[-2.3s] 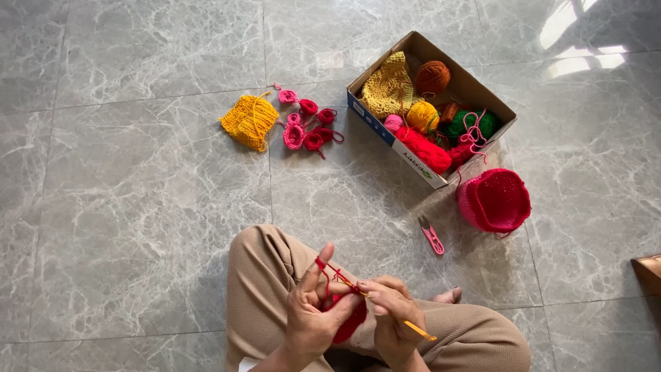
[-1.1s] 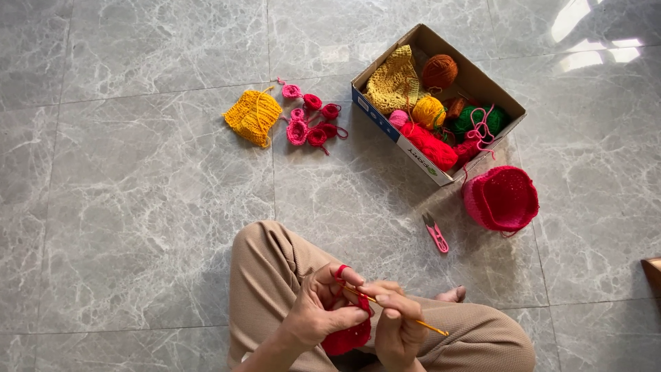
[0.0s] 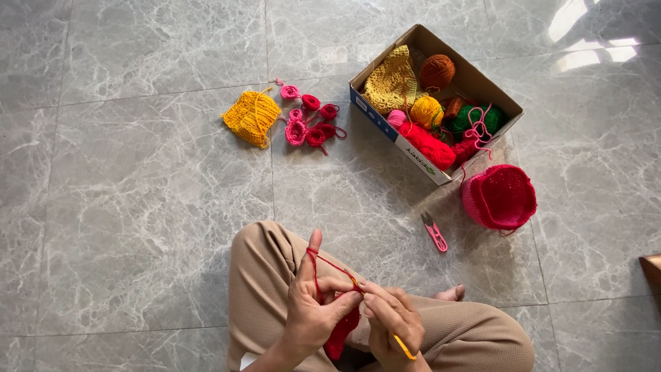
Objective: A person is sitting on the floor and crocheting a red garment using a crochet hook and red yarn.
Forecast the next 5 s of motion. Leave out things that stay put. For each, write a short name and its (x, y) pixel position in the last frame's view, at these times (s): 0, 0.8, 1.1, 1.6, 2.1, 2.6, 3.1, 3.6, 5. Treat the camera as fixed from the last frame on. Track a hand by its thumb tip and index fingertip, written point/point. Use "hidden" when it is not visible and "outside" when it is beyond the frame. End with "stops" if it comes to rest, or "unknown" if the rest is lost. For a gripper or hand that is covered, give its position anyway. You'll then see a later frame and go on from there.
gold crochet hook: (382, 317) (398, 326) (399, 323) (396, 311) (391, 289) (392, 291) (390, 306) (362, 319) (390, 324)
red crocheted piece: (342, 330) (319, 330) (317, 328) (347, 323) (340, 323) (329, 329) (329, 323) (333, 327) (341, 326)
left hand: (357, 297)/(313, 233) (333, 306)/(333, 233) (326, 304)/(337, 237) (358, 314)/(336, 241) (353, 324)/(346, 250) (339, 332)/(353, 263) (339, 325)/(351, 263) (350, 312)/(340, 244) (349, 314)/(353, 259)
right hand: (364, 306)/(366, 301) (391, 333)/(381, 317) (401, 331)/(391, 318) (383, 308)/(382, 299) (399, 289)/(384, 286) (392, 292)/(380, 293) (375, 307)/(369, 300) (346, 313)/(352, 312) (381, 326)/(378, 315)

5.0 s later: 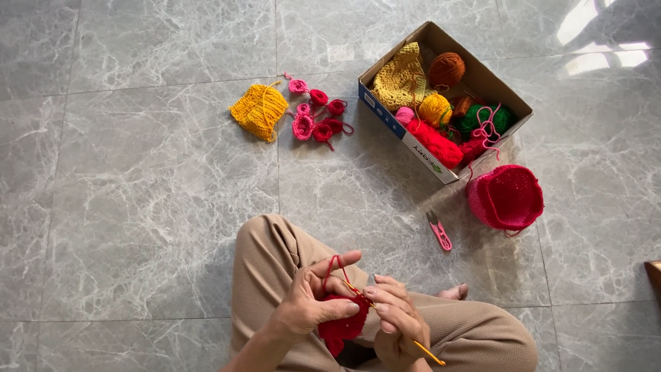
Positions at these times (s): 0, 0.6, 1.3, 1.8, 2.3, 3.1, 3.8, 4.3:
gold crochet hook: (393, 322) (402, 308) (398, 316) (410, 304) (404, 321) (400, 284) (401, 277) (401, 291)
red crocheted piece: (344, 322) (354, 321) (341, 322) (326, 324) (318, 328) (340, 312) (341, 321) (342, 322)
left hand: (352, 311)/(357, 256) (362, 314)/(363, 253) (350, 307)/(355, 247) (337, 314)/(359, 274) (335, 323)/(363, 281) (348, 306)/(348, 252) (350, 319)/(356, 267) (352, 318)/(360, 273)
right hand: (384, 324)/(381, 312) (397, 306)/(389, 301) (389, 318)/(385, 303) (410, 303)/(399, 301) (403, 324)/(386, 315) (408, 286)/(395, 282) (409, 275)/(394, 276) (402, 291)/(390, 288)

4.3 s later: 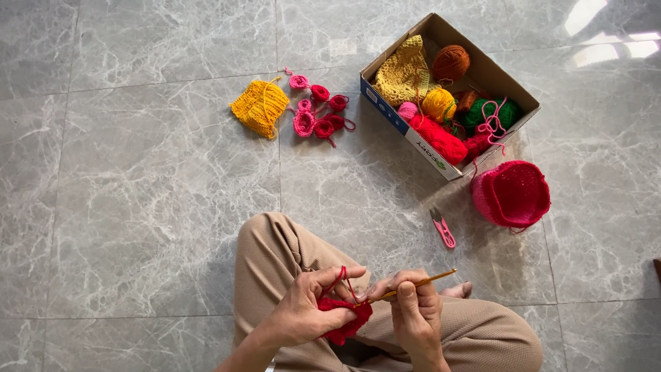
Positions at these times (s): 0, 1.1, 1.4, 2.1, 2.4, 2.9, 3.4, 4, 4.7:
gold crochet hook: (405, 288) (408, 324) (402, 298) (377, 310) (408, 322) (404, 307) (378, 316) (413, 314) (400, 300)
red crocheted piece: (345, 319) (337, 315) (345, 319) (344, 324) (340, 321) (355, 323) (347, 328) (329, 319) (362, 322)
left hand: (355, 316)/(363, 270) (348, 306)/(352, 275) (358, 309)/(358, 278) (362, 303)/(354, 245) (348, 306)/(353, 258) (364, 308)/(363, 256) (365, 306)/(354, 245) (338, 312)/(359, 273) (371, 310)/(376, 263)
right hand: (406, 289)/(394, 285) (404, 331)/(395, 314) (407, 302)/(394, 296) (364, 310)/(363, 303) (399, 323)/(391, 308) (401, 305)/(390, 298) (364, 310)/(363, 304) (406, 313)/(396, 306) (395, 299)/(384, 294)

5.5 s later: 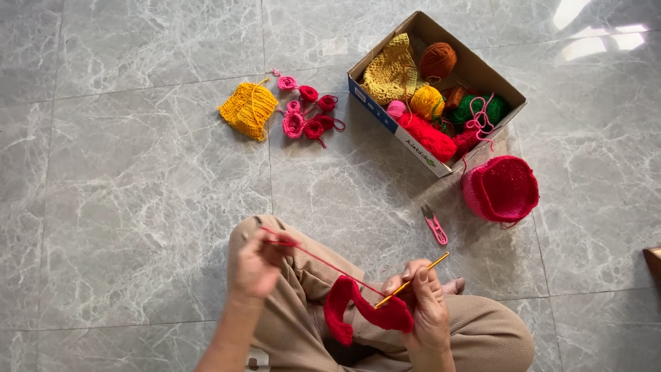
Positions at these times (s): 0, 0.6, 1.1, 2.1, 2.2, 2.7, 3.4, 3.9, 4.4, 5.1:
gold crochet hook: (411, 280) (405, 278) (411, 275) (405, 284) (403, 284) (414, 283) (405, 285) (406, 285) (399, 299) (389, 330)
red crocheted piece: (366, 308) (362, 303) (361, 303) (363, 309) (362, 309) (363, 314) (355, 316) (341, 312) (337, 309) (343, 316)
left hand: (263, 229)/(269, 241) (336, 279)/(352, 243) (333, 259)/(339, 275) (360, 277)/(350, 283) (348, 277)/(331, 293) (375, 310)/(356, 235) (361, 313)/(354, 241) (352, 316)/(359, 259) (349, 305)/(357, 255) (353, 307)/(356, 250)
right hand: (426, 274)/(410, 277) (416, 274)/(402, 277) (423, 267)/(409, 274) (418, 274)/(404, 281) (416, 275)/(401, 282) (423, 283)/(409, 281) (417, 289)/(400, 282) (408, 286)/(395, 285) (385, 298)/(383, 294) (387, 344)/(388, 327)

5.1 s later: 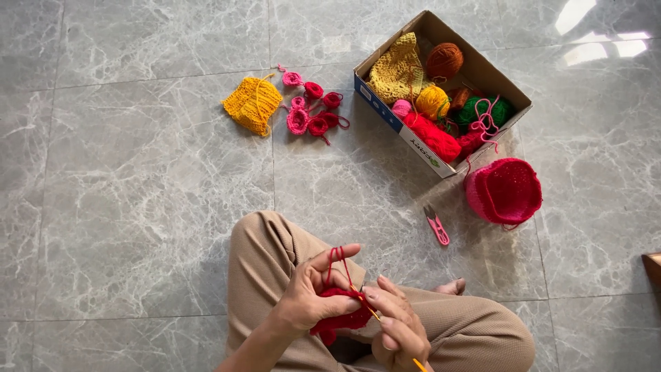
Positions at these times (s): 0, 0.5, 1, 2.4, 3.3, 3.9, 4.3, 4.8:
gold crochet hook: (389, 330) (398, 317) (402, 323) (403, 290) (405, 306) (412, 290) (410, 292) (397, 318)
red crocheted piece: (342, 315) (350, 315) (346, 322) (362, 314) (354, 313) (357, 312) (362, 310) (357, 317)
left hand: (353, 306)/(356, 249) (358, 304)/(354, 247) (353, 313)/(364, 261) (324, 267)/(347, 264) (369, 297)/(365, 276) (342, 274)/(351, 284) (347, 285)/(354, 240) (368, 307)/(346, 232)
right hand: (387, 344)/(388, 326) (386, 316)/(384, 302) (396, 329)/(390, 310) (416, 283)/(401, 289) (396, 302)/(393, 298) (423, 292)/(407, 287) (420, 294)/(404, 288) (386, 319)/(383, 307)

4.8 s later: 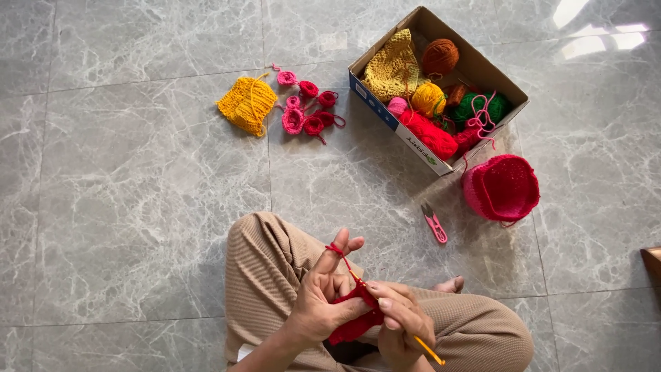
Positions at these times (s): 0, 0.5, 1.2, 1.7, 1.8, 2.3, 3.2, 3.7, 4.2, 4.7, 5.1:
gold crochet hook: (397, 317) (373, 315) (410, 316) (407, 304) (405, 299) (401, 294) (395, 275) (400, 282) (397, 298) (370, 316) (411, 324)
red crocheted piece: (356, 316) (339, 324) (332, 323) (319, 331) (324, 331) (354, 316) (353, 314) (342, 321) (342, 309) (340, 314) (338, 319)
left hand: (367, 306)/(345, 231) (351, 312)/(354, 240) (350, 311)/(361, 265) (332, 327)/(361, 297) (340, 325)/(363, 293) (360, 301)/(349, 237) (350, 302)/(342, 293) (344, 316)/(342, 296) (341, 303)/(340, 300) (351, 295)/(342, 269) (345, 307)/(341, 284)
right hand: (386, 317)/(382, 306) (364, 320)/(362, 312) (401, 319)/(394, 307) (409, 305)/(397, 303) (414, 298)/(398, 297) (398, 294)/(388, 289) (409, 270)/(395, 270) (403, 281)/(388, 282) (382, 295)/(377, 290) (354, 318)/(361, 313) (402, 330)/(394, 312)

